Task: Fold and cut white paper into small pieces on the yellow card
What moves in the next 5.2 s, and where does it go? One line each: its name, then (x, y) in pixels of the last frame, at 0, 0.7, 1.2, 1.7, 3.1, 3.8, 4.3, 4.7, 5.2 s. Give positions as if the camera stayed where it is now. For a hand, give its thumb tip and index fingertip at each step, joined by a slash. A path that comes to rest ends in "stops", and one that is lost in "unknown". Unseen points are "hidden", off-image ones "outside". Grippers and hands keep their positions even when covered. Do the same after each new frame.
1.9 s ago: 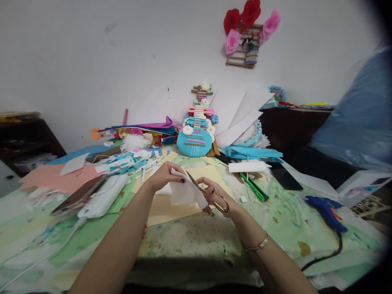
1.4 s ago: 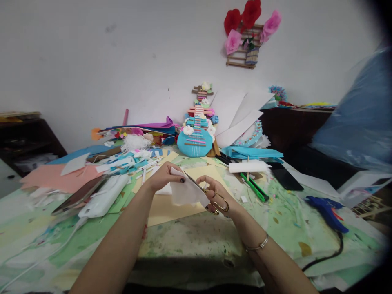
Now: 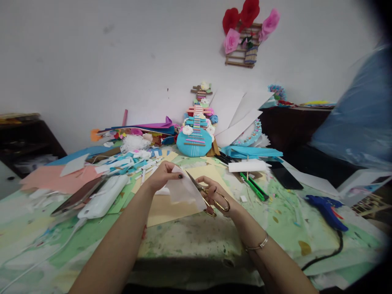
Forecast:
gold-handled scissors: (205, 194) (205, 193) (206, 194) (205, 194) (222, 175) hidden hidden hidden hidden
thin white paper sheet: (184, 189) (185, 193) (184, 192) (184, 196) (186, 190) (196, 172) (202, 170) (199, 172) (198, 172)
left hand: (182, 177)/(182, 178) (186, 182)/(188, 183) (185, 182)/(187, 182) (190, 187)/(192, 187) (185, 176)/(188, 173) (180, 160)/(184, 161) (191, 168)/(185, 164) (187, 169)/(187, 160) (187, 172)/(187, 165)
right hand: (211, 190)/(195, 186) (211, 188)/(195, 186) (208, 190)/(196, 185) (207, 191)/(195, 186) (226, 181)/(225, 177) (213, 173)/(212, 169) (218, 172)/(222, 157) (216, 175)/(211, 169) (213, 175)/(213, 170)

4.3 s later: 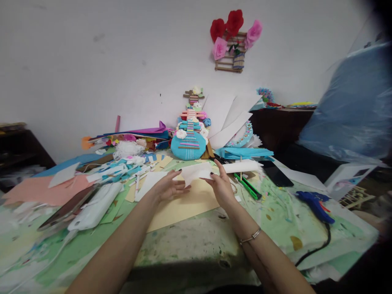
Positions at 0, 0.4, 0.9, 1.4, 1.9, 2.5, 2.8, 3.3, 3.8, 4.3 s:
left hand: (185, 171)/(179, 168) (182, 173)/(181, 164) (181, 176)/(181, 168) (182, 172)/(179, 170) (182, 171)/(179, 170) (185, 172)/(179, 173) (184, 172)/(178, 165) (187, 177)/(182, 163) (188, 178)/(179, 157) (188, 177)/(182, 158)
right hand: (211, 174)/(215, 160) (210, 177)/(205, 171) (207, 177)/(207, 172) (206, 176)/(209, 173) (208, 174)/(211, 174) (208, 176)/(213, 179) (208, 176)/(216, 179) (208, 177)/(216, 177) (207, 175)/(214, 169) (207, 175)/(213, 171)

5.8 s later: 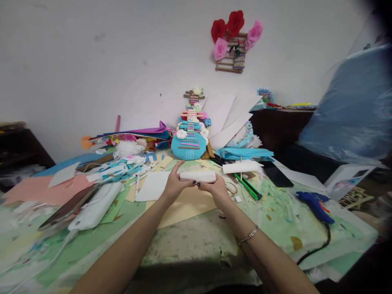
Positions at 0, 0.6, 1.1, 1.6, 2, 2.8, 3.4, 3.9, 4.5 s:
thin white paper sheet: (197, 176) (197, 174) (195, 175) (196, 173) (197, 172) (201, 173) (205, 177) (205, 203) (201, 202)
left hand: (197, 181)/(185, 161) (195, 181)/(185, 162) (189, 176)/(181, 162) (186, 173)/(180, 163) (186, 172)/(180, 163) (196, 177)/(190, 168) (199, 186)/(197, 178) (195, 178)/(201, 179) (196, 186)/(194, 190)
right hand: (198, 185)/(201, 175) (203, 180)/(206, 176) (208, 177)/(213, 173) (210, 176)/(217, 172) (212, 173)/(218, 170) (207, 176)/(217, 165) (218, 171)/(226, 161) (203, 181)/(203, 166) (214, 177)/(212, 172)

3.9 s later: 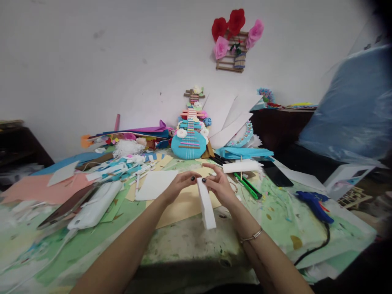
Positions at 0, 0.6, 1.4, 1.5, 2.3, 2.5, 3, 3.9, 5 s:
gold-handled scissors: (232, 185) (226, 182) (221, 180) (222, 179) (212, 184) (211, 186) (209, 189) (209, 190) hidden
thin white paper sheet: (206, 203) (202, 201) (184, 187) (183, 184) (176, 177) (177, 177) (180, 183) (182, 186) (182, 186)
left hand: (196, 177)/(202, 178) (197, 186)/(195, 189) (181, 169)/(180, 172) (178, 167)/(177, 169) (169, 163)/(168, 163) (169, 162)/(168, 163) (174, 166)/(173, 168) stops
right hand: (204, 180)/(203, 166) (214, 176)/(212, 171) (226, 185)/(226, 186) (225, 183)/(226, 185) (220, 170)/(204, 191) (220, 171)/(201, 197) (219, 173)/(200, 199) (220, 176)/(200, 202) unknown

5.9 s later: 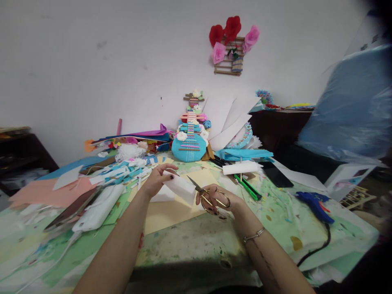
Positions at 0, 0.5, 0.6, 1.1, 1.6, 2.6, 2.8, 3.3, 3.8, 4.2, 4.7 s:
gold-handled scissors: (205, 195) (204, 198) (203, 198) (205, 203) (207, 204) (208, 202) (207, 201) (205, 203) (206, 205) stops
thin white paper sheet: (181, 188) (179, 187) (179, 188) (179, 203) (180, 208) (173, 199) (173, 202) (177, 199) (175, 210) stops
left hand: (175, 176)/(176, 170) (177, 185)/(182, 174) (178, 189)/(185, 180) (185, 198)/(189, 196) (185, 200)/(188, 200) (165, 198)/(166, 190) (161, 202)/(170, 187) (168, 192)/(172, 194) (170, 196)/(170, 197) (172, 197)/(172, 198) (175, 198)/(177, 198)
right hand: (209, 194)/(199, 205) (205, 200)/(197, 208) (206, 204)/(197, 209) (217, 210)/(198, 215) (212, 212)/(201, 202) (210, 205)/(203, 196) (210, 209)/(203, 197) (209, 210)/(202, 197) (214, 212)/(198, 202) (208, 211)/(198, 204) (209, 208)/(196, 204)

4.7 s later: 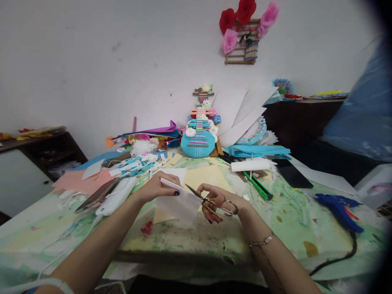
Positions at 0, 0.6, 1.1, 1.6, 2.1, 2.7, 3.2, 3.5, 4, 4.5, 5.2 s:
thin white paper sheet: (179, 203) (179, 203) (178, 202) (180, 203) (179, 204) (182, 204) (183, 203) (183, 206) (186, 208) (187, 210) (187, 213)
left hand: (179, 193)/(182, 193) (176, 193)/(178, 193) (176, 191)/(176, 193) (181, 193)/(181, 194) (181, 193)/(178, 195) (185, 194)/(186, 192) (185, 194)/(184, 194) (187, 196)/(186, 196) (189, 196)/(190, 193) (192, 199)/(193, 197) (192, 200)/(194, 196)
right hand: (211, 205)/(200, 200) (216, 203)/(201, 197) (215, 202)/(201, 196) (208, 203)/(199, 198) (211, 202)/(201, 196) (210, 195)/(199, 196) (209, 198)/(200, 194) (210, 194)/(198, 196) (208, 198)/(198, 192) (209, 193)/(196, 194) (200, 202)/(197, 191)

